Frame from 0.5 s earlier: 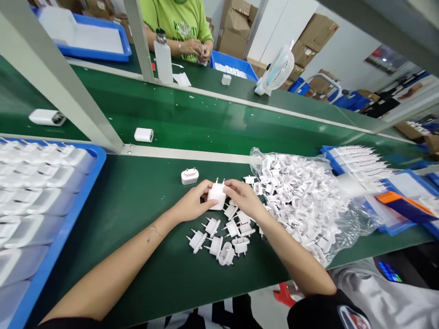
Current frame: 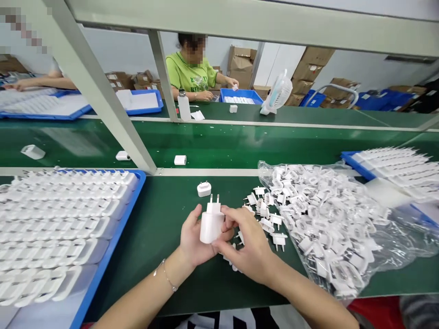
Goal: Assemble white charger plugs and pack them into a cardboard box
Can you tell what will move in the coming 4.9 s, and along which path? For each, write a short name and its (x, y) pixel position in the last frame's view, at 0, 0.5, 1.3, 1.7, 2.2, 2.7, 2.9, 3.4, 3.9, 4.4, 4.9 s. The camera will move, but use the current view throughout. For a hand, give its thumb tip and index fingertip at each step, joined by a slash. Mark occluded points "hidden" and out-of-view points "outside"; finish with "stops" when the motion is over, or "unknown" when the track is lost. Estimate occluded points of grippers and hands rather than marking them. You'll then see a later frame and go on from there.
white charger with two pins: (211, 224) (200, 246) (99, 255) (80, 273) (112, 257) (126, 248) (128, 246) (129, 241) (131, 243) (131, 248) (132, 267)
white charger housing: (180, 160) (180, 160) (204, 165) (219, 187) (207, 197) stops
white charger housing: (123, 155) (123, 155) (123, 155) (123, 155) (123, 155) (123, 155) (123, 155) (123, 155) (123, 155) (123, 155) (213, 158)
left hand: (205, 204)/(225, 216) (190, 224)/(218, 222) (78, 249)/(110, 227) (63, 270)/(85, 247) (92, 258)/(110, 232) (116, 254)/(122, 229) (120, 252)/(125, 227) (102, 253)/(129, 224) (106, 250)/(127, 224) (110, 251)/(128, 228) (115, 262)/(130, 242)
right hand: (221, 237)/(220, 214) (221, 245)/(212, 243) (205, 167)/(203, 158) (217, 188)/(218, 187) (195, 211)/(188, 192) (155, 302)/(140, 265) (153, 311)/(140, 274) (158, 315)/(147, 280) (169, 234)/(178, 221) (197, 213)/(200, 219) (219, 163)/(216, 158)

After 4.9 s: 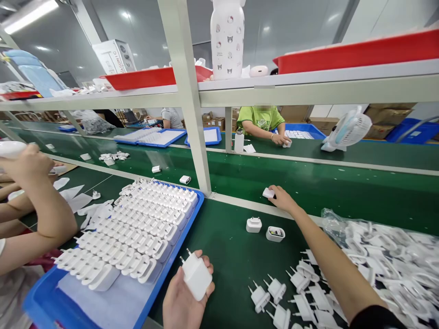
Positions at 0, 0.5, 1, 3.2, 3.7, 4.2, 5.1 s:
white charger with two pins: (197, 277) (213, 272) (212, 274) hidden hidden hidden hidden
white charger with two pins: (254, 225) (254, 225) (254, 225) (218, 291) hidden hidden hidden
white charger housing: (268, 193) (268, 239) stops
white charger housing: (185, 179) (185, 179) (185, 179) (185, 179) (241, 192) (252, 229) (250, 221)
left hand: (187, 266)/(198, 252) (202, 258)/(216, 249) (206, 266)/(214, 253) (210, 299)/(214, 278) unknown
right hand: (271, 198)/(268, 192) (267, 218)/(269, 226) (258, 210)/(249, 220) (230, 282)/(225, 267) (243, 196)/(240, 189) (248, 238)/(252, 232) (298, 246)/(304, 243)

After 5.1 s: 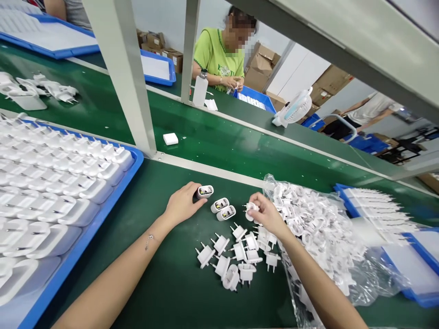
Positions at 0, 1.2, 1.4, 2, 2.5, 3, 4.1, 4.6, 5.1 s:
white charger housing: (204, 192) (203, 193) (205, 194) (208, 196) (186, 242) (192, 260) outside hidden hidden
white charger housing: (170, 139) (170, 139) (170, 139) (170, 139) (170, 139) (170, 139) (232, 166) (200, 203) (220, 187)
white two-pin plug cap: (251, 210) (205, 190) (206, 191) (208, 192) (176, 223) (185, 242) hidden hidden hidden
left hand: (204, 198)/(203, 192) (204, 197)/(204, 193) (204, 197)/(204, 193) (203, 201)/(204, 192) (180, 266)/(173, 232) (192, 307)/(189, 259) unknown
right hand: (245, 209)/(250, 205) (209, 190)/(208, 191) (211, 190)/(210, 192) (206, 198)/(202, 194) (186, 273)/(176, 238) (192, 311)/(184, 266) (231, 175)/(228, 165) (243, 197)/(234, 188) (242, 190)/(243, 188)

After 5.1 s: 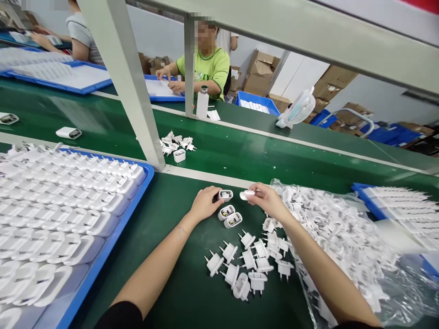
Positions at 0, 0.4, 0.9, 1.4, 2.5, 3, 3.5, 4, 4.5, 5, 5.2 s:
white charger housing: (225, 195) (224, 195) (220, 193) (221, 193) (216, 198) hidden hidden hidden hidden hidden hidden
white charger housing: (180, 155) (180, 155) (180, 155) (180, 155) (180, 155) (208, 192) (192, 211) stops
white charger housing: (69, 133) (69, 133) (69, 133) (69, 133) (69, 133) (69, 133) (69, 133) (69, 133) (69, 133) (185, 153) (189, 153)
white two-pin plug cap: (247, 195) (231, 186) (227, 188) (222, 189) (217, 195) hidden hidden hidden hidden hidden hidden
bunch of white plug caps: (176, 143) (176, 143) (176, 143) (176, 143) (176, 143) (176, 143) (176, 143) (247, 152) (279, 187) hidden hidden
white two-pin plug cap: hidden hidden hidden hidden hidden hidden hidden hidden (248, 148) (247, 152) (263, 165)
left hand: (223, 201)/(224, 194) (225, 202)/(223, 188) (221, 199)/(219, 182) (219, 198)/(220, 183) (219, 202)/(220, 197) unknown
right hand: (246, 197)/(247, 195) (231, 189)/(233, 187) (228, 189)/(226, 187) (224, 190)/(221, 189) (229, 188)/(226, 184) (212, 193)/(208, 188) (241, 145)/(247, 142) unknown

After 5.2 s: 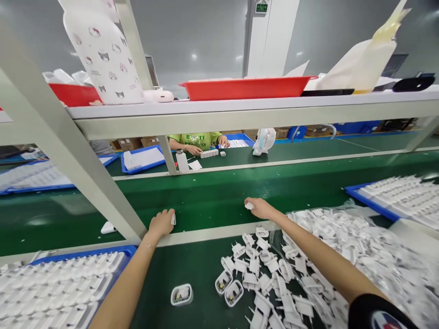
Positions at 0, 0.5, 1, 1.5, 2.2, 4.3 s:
white charger housing: (172, 219) (190, 254) (171, 259) (168, 258) (162, 263) hidden
white two-pin plug cap: (249, 206) (232, 242) (204, 235) (191, 240) (192, 248) hidden
left hand: (172, 224)/(176, 215) (205, 256)/(198, 240) (200, 258)/(197, 236) (199, 256)/(203, 244) (201, 256)/(202, 249) unknown
right hand: (253, 211)/(243, 206) (236, 239)/(236, 233) (208, 233)/(212, 229) (202, 241)/(201, 237) (202, 245)/(204, 247) (230, 229)/(231, 222)

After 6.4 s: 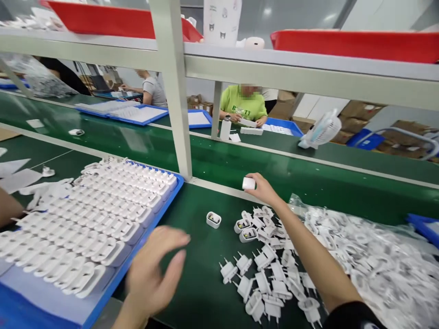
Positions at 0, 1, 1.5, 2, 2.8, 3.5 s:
white charger housing: (249, 184) (220, 197) (222, 203) (223, 200) stops
white two-pin plug cap: hidden (256, 214) (240, 201) (227, 190) (222, 192) (222, 196)
right hand: (247, 190)/(246, 179) (255, 216)/(246, 208) (240, 204)/(240, 202) (227, 191)/(229, 191) (223, 193)/(221, 193) (222, 196)/(223, 195)

